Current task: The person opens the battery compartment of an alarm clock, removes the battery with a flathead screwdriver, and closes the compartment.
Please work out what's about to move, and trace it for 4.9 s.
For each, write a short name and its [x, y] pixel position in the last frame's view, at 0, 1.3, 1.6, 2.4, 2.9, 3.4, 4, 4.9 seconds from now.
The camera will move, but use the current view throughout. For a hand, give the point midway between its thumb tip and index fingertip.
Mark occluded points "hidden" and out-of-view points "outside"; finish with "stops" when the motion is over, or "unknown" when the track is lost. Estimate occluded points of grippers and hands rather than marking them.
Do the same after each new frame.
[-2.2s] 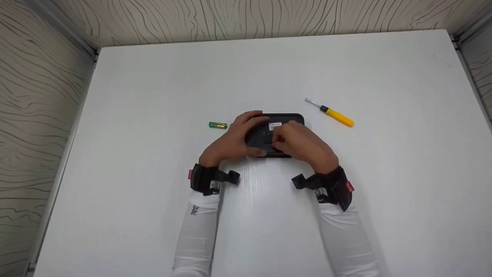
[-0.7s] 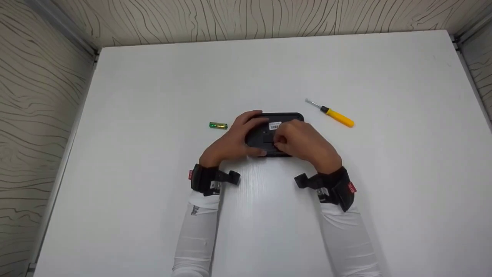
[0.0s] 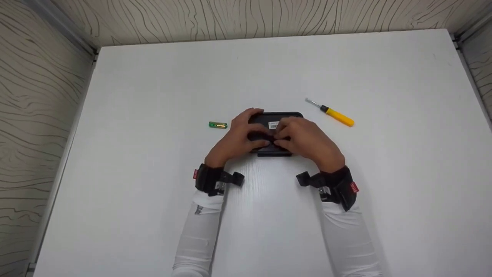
black rectangular alarm clock: [275, 134] [275, 133] [275, 134] [282, 127] [283, 127] [285, 125] [282, 132] [281, 133]
left hand: [275, 146] [275, 145] [275, 146] [278, 141] [282, 131] [274, 127] [268, 139] [267, 141]
right hand: [281, 150] [279, 147] [283, 141] [304, 130] [300, 131] [299, 134] [292, 142] [289, 143]

